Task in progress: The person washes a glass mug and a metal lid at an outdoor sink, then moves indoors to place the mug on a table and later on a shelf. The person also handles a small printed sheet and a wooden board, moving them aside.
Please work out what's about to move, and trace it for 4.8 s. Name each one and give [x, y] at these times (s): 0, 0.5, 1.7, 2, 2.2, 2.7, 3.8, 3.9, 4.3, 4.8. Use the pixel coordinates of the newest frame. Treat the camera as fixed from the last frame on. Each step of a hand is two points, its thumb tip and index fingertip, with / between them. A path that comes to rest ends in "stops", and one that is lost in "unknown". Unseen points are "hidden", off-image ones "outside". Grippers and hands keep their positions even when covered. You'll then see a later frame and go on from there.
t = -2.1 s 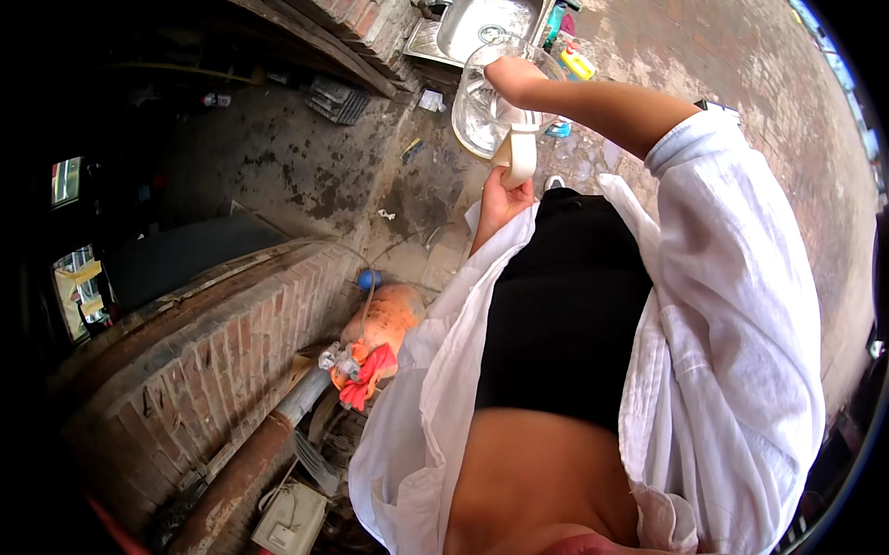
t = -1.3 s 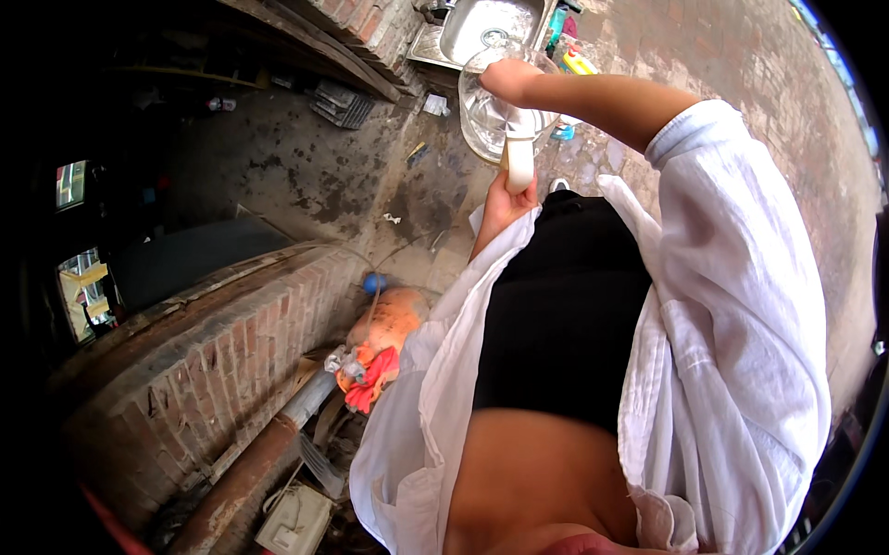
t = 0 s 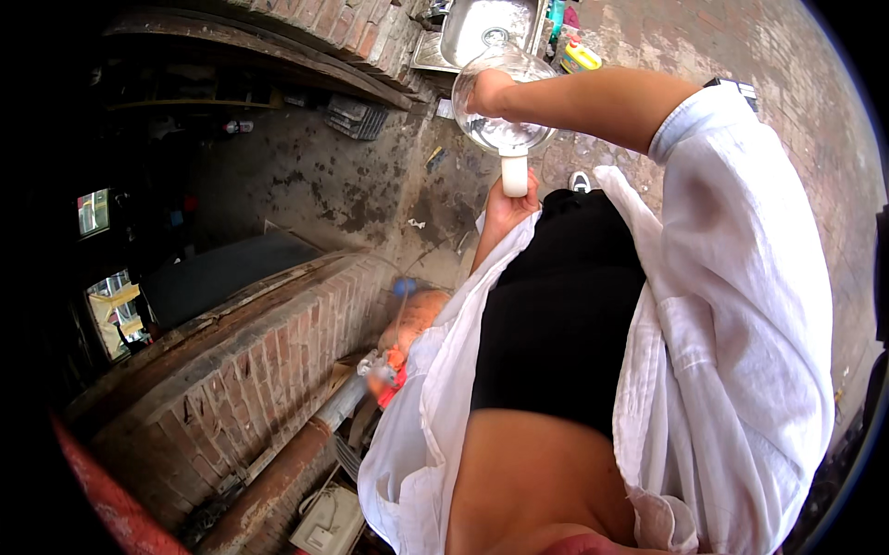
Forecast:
glass mug with white handle: [503, 103] [504, 107] [499, 108] [502, 108] [505, 108] [517, 111] stops
small white brush with dark bristles: hidden hidden hidden [471, 123] [469, 127] hidden [483, 111] [482, 109] [497, 123] [489, 126]
right hand: [474, 104]/[481, 104] [487, 119]/[479, 118] [477, 105]/[467, 106] [479, 113]/[471, 120] [479, 118]/[472, 123] [476, 122]/[474, 118] [493, 113]/[482, 93] [498, 113]/[489, 92] [514, 116]/[506, 114] [512, 125]/[503, 123]

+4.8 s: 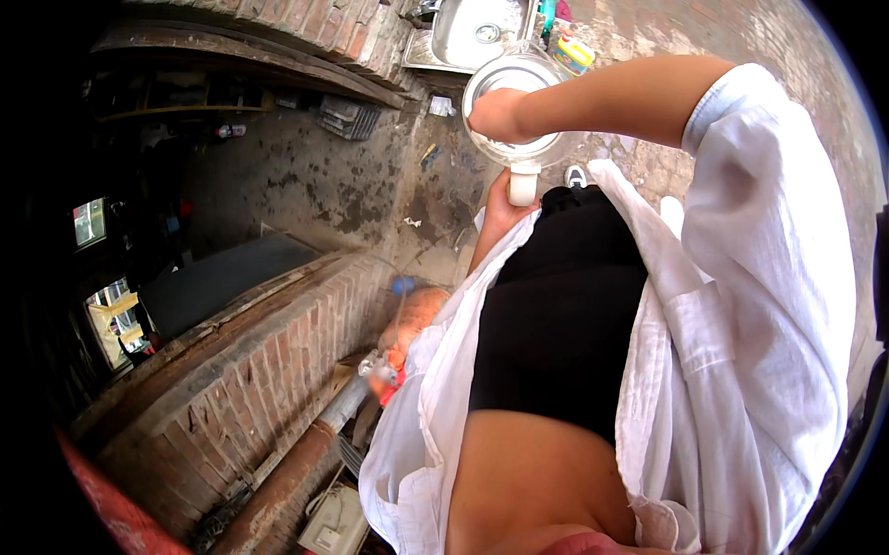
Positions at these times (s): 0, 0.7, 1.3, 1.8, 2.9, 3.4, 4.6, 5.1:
glass mug with white handle: [520, 110] [511, 109] [507, 109] [488, 126] [530, 99] [540, 76] [530, 102] [537, 103]
small white brush with dark bristles: [485, 129] [473, 134] [485, 106] [486, 98] [567, 64] hidden hidden hidden
left hand: [510, 168]/[518, 167] [506, 164]/[517, 163] [502, 169]/[512, 168] [440, 154]/[445, 154] [475, 41]/[477, 52] [512, 14]/[526, 25] [517, 43]/[517, 50] [511, 57]/[514, 62]
right hand: [508, 129]/[500, 126] [486, 137]/[472, 131] [521, 124]/[509, 123] [510, 103]/[506, 99] [579, 66]/[580, 66] [551, 48]/[545, 47] [509, 106]/[503, 106] [519, 98]/[516, 99]

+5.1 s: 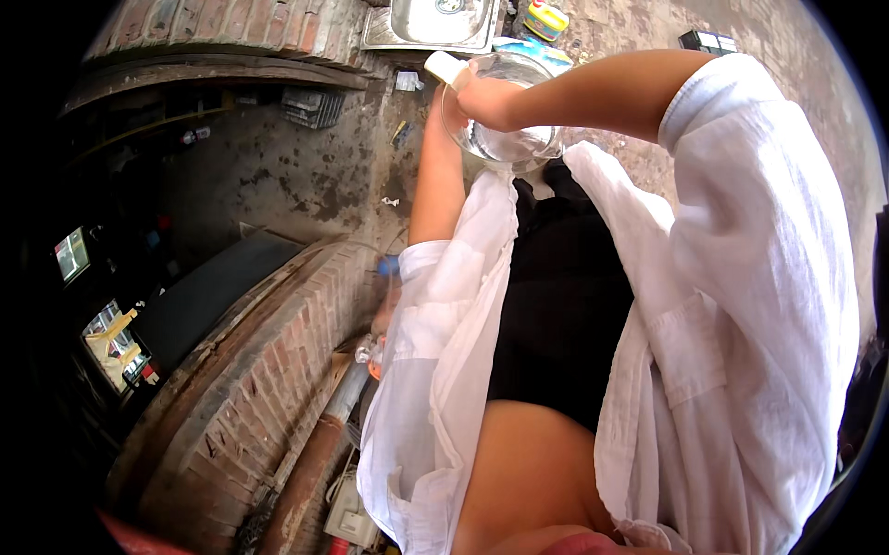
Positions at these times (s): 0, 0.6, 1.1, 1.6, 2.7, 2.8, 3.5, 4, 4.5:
glass mug with white handle: [504, 112] [499, 120] [497, 110] [495, 99] [490, 90] [490, 90] [492, 86] [496, 80] [502, 77]
small white brush with dark bristles: hidden [455, 94] [449, 90] hidden hidden hidden [440, 51] [456, 31] [467, 29]
left hand: [469, 64]/[474, 66] [459, 73]/[465, 74] [451, 69]/[458, 66] [435, 65]/[450, 56] [428, 55]/[437, 53] [430, 55]/[438, 54] [431, 58]/[432, 58] [429, 53]/[431, 53] [432, 50]/[435, 54]
right hand: [483, 113]/[480, 114] [476, 129]/[473, 125] [479, 120]/[479, 117] [494, 95]/[482, 85] [475, 79]/[473, 75] [476, 79]/[474, 76] [470, 74]/[470, 72] [487, 65]/[484, 64] [497, 57]/[495, 52]

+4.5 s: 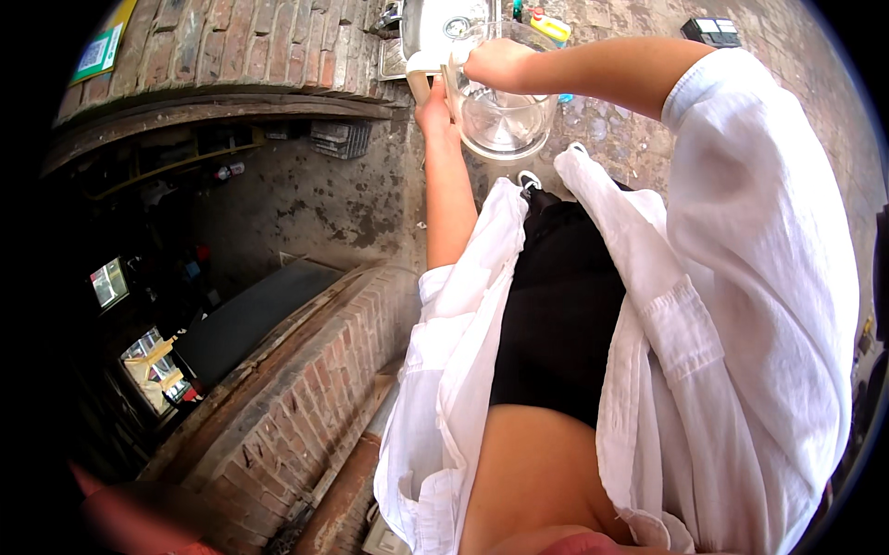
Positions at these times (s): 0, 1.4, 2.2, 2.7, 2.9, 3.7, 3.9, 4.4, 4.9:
glass mug with white handle: [503, 94] [506, 80] [503, 73] [504, 67] [513, 66] [524, 60] [524, 63] [516, 73] [523, 62]
small white brush with dark bristles: [461, 55] [489, 42] hidden hidden hidden hidden [499, 44] [487, 50] hidden
left hand: [437, 77]/[441, 81] [439, 51]/[439, 56] [433, 44]/[433, 48] [431, 40]/[432, 47] [435, 40]/[436, 46] [440, 48]/[445, 53] [442, 57]/[442, 56] [428, 64]/[428, 64] [435, 45]/[432, 44]
right hand: [490, 76]/[489, 73] [524, 61]/[514, 55] [510, 52]/[499, 46] [506, 51]/[504, 50] [518, 51]/[514, 51] [530, 52]/[522, 46] [537, 59]/[530, 55] [539, 64]/[541, 69] [524, 39]/[517, 37]

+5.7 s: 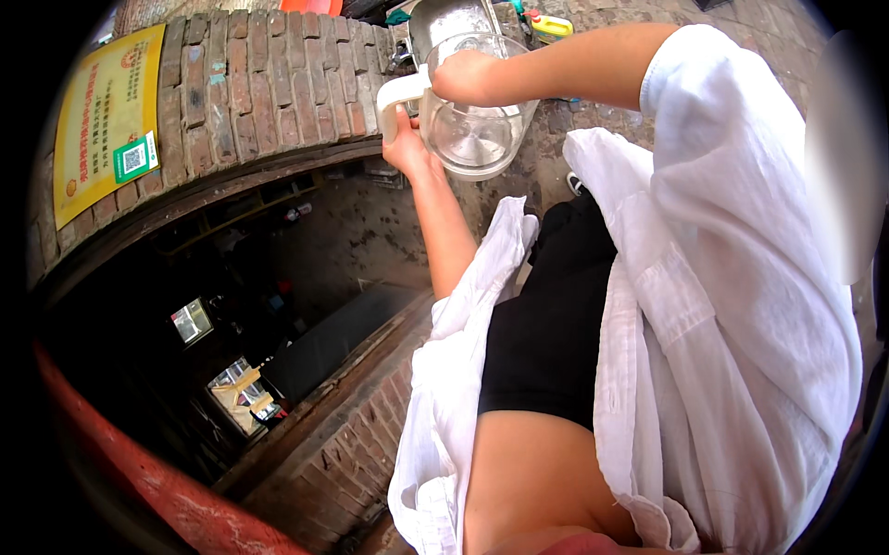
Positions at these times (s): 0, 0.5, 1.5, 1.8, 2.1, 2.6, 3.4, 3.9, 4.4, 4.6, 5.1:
glass mug with white handle: [478, 110] [477, 102] [477, 102] [476, 102] [474, 103] [478, 105] [471, 118] [459, 148] [457, 154] [455, 155] [442, 140]
left hand: [398, 108]/[404, 111] [399, 123]/[400, 122] [402, 121]/[402, 120] [397, 120]/[397, 118] [394, 124]/[391, 122] [395, 135]/[393, 130] [374, 141]/[393, 149] [355, 158]/[380, 167] [354, 159]/[377, 170] [355, 160]/[375, 172] [357, 170]/[372, 171]
right hand: [465, 90]/[460, 87] [481, 81]/[478, 79] [488, 83]/[486, 81] [481, 78]/[477, 76] [484, 79]/[480, 77] [495, 85]/[489, 83] [489, 89]/[486, 86] [505, 123]/[497, 119] [505, 153]/[496, 151] [508, 159]/[504, 158] [502, 101]/[486, 96]

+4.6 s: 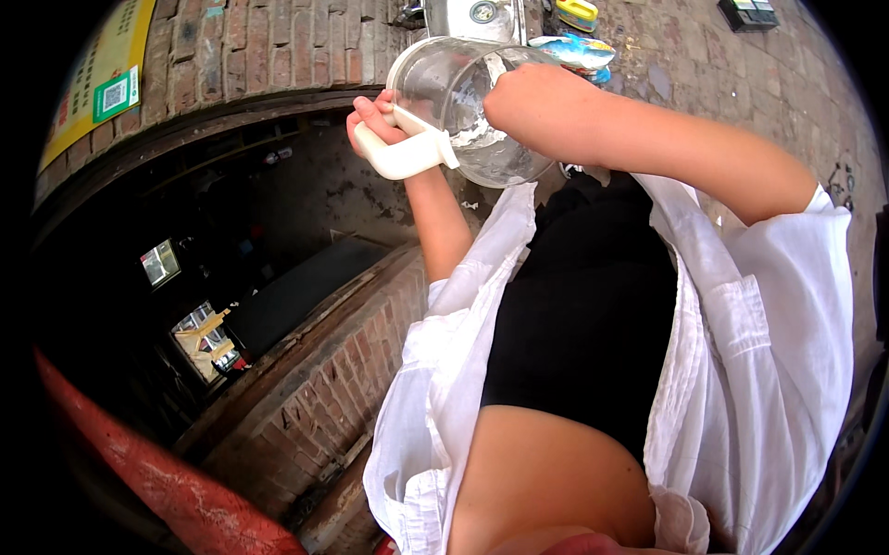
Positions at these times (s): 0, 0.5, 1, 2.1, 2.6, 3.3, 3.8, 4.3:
glass mug with white handle: [472, 110] [457, 92] [437, 101] [408, 105] [688, 109] [774, 177] hidden hidden
small white brush with dark bristles: [495, 68] [511, 49] [432, 99] [420, 150] [432, 95] outside outside [552, 82]
left hand: [358, 99]/[379, 115] [356, 111]/[372, 115] [377, 142]/[374, 145] [412, 149]/[424, 135] [424, 86]/[430, 85] outside outside [560, 96]/[558, 87]
right hand: [539, 125]/[533, 123] [561, 62]/[542, 52] [459, 116]/[452, 101] [443, 147]/[434, 140] [709, 115]/[739, 111] [798, 174]/[796, 189] unknown

